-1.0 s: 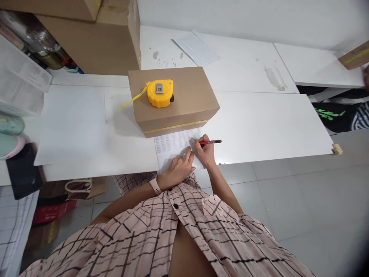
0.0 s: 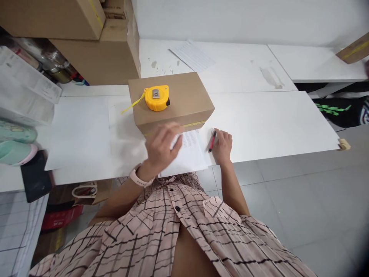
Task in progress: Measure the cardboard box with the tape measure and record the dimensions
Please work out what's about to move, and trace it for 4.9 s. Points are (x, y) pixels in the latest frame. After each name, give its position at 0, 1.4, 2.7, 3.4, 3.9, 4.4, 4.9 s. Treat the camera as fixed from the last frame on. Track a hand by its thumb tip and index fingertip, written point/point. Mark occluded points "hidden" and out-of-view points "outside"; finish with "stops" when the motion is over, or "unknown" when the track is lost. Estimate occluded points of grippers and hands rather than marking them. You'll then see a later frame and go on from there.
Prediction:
yellow tape measure: (157, 98) (103, 98) (109, 100) (183, 147) (184, 144) (131, 142) (120, 113)
red and black pen: (212, 141) (201, 137) stops
left hand: (181, 137)/(183, 130) (102, 90)/(95, 89) (108, 89)/(108, 94) (192, 147)/(190, 137) (189, 136)/(191, 135) (140, 142)/(125, 132) (114, 102)/(113, 99)
right hand: (219, 142)/(215, 130) (210, 72)/(215, 77) (198, 89)/(197, 94) (165, 65)/(161, 72) (164, 75)/(165, 80) (220, 77)/(209, 81) (200, 59)/(200, 75)

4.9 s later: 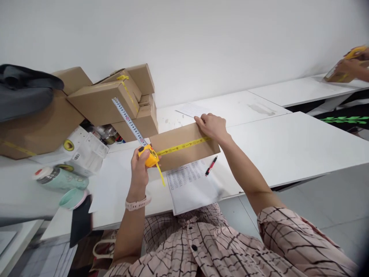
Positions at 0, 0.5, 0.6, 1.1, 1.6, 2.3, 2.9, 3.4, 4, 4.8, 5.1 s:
yellow tape measure: (149, 156) (195, 173) (198, 175) (204, 178) (204, 178) (199, 179) (182, 194) (186, 196) (191, 199) (167, 141) (167, 141)
cardboard box with yellow tape stripe: (184, 145) (180, 137) (179, 137) (179, 138) (179, 138) (179, 137) (178, 151) (175, 144) stops
left hand: (150, 150)/(147, 148) (202, 167)/(196, 164) (204, 169)/(199, 167) (212, 172)/(205, 170) (211, 173)/(204, 171) (206, 178)/(200, 172) (190, 198)/(182, 185) (193, 202)/(185, 185) (199, 211)/(185, 186) (172, 145)/(169, 134) (171, 144)/(168, 134)
right hand: (196, 117)/(199, 123) (188, 110)/(189, 115) (186, 110)/(189, 117) (183, 112)/(191, 118) (182, 114)/(191, 117) (185, 111)/(192, 118) (195, 133)/(197, 136) (198, 129)/(193, 127) (201, 177)/(203, 184) (218, 165)/(215, 168) (217, 164)/(213, 168)

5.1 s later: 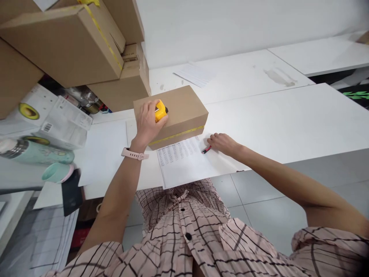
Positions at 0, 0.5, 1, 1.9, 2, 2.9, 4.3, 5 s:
red and black pen: (208, 148) (220, 141) (209, 146) stops
left hand: (165, 117)/(161, 103) (165, 117)/(161, 103) (179, 142)/(179, 135) (202, 176)/(202, 159) stops
right hand: (216, 142)/(212, 145) (213, 139)/(214, 145) (197, 147)/(199, 148) (198, 150)/(203, 153) stops

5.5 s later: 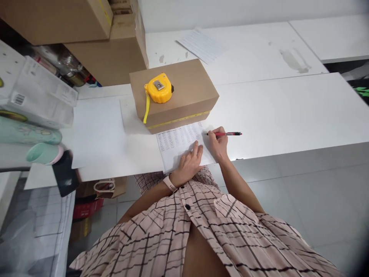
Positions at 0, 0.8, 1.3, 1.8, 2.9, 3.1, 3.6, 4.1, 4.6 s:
red and black pen: (224, 134) (223, 134) (222, 134) (223, 134) (218, 135) stops
left hand: (202, 164)/(203, 147) (161, 155)/(167, 149) (169, 154)/(177, 148) (180, 150)/(187, 145) (191, 153)/(198, 147) (189, 159)/(192, 152) stops
right hand: (211, 131)/(212, 136) (209, 132)/(211, 135) (209, 131)/(211, 135) (209, 131)/(211, 136) (213, 134)/(211, 126) stops

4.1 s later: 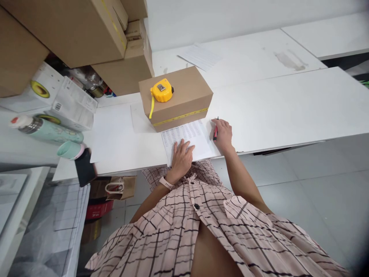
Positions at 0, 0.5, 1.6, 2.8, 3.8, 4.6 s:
yellow tape measure: (162, 91) (162, 91) (162, 91) (212, 158) (161, 144) (122, 101)
left hand: (190, 153)/(194, 147) (191, 153)/(194, 146) (192, 150)/(195, 144) (193, 150)/(195, 145) (162, 142)/(156, 134) (121, 92)/(114, 97)
right hand: (214, 132)/(211, 121) (214, 132)/(212, 121) (217, 108)/(216, 93) (223, 145)/(200, 153) (195, 152)/(189, 140) (199, 80)/(199, 84)

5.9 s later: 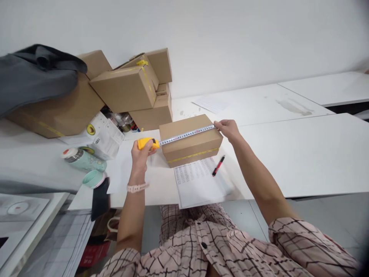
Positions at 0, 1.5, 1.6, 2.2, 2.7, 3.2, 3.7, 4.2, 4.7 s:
yellow tape measure: (148, 145) (195, 172) (177, 173) (157, 145) (198, 171) (202, 175) (202, 176) (199, 180) (190, 193)
cardboard box with yellow tape stripe: (191, 141) (191, 141) (191, 141) (193, 135) (189, 129) (188, 128) (188, 129) (189, 131) (185, 142)
left hand: (152, 140)/(146, 141) (197, 167)/(192, 160) (182, 170)/(174, 159) (160, 139)/(155, 138) (206, 169)/(199, 162) (209, 174)/(202, 167) (210, 178)/(202, 169) (207, 184)/(197, 171) (199, 198)/(188, 184)
right hand: (212, 121)/(218, 129) (200, 98)/(194, 106) (222, 101)/(212, 107) (207, 110)/(210, 115) (199, 102)/(200, 111) (193, 104)/(201, 110) (194, 105)/(202, 110) (199, 104)/(202, 111) (203, 137)/(200, 137)

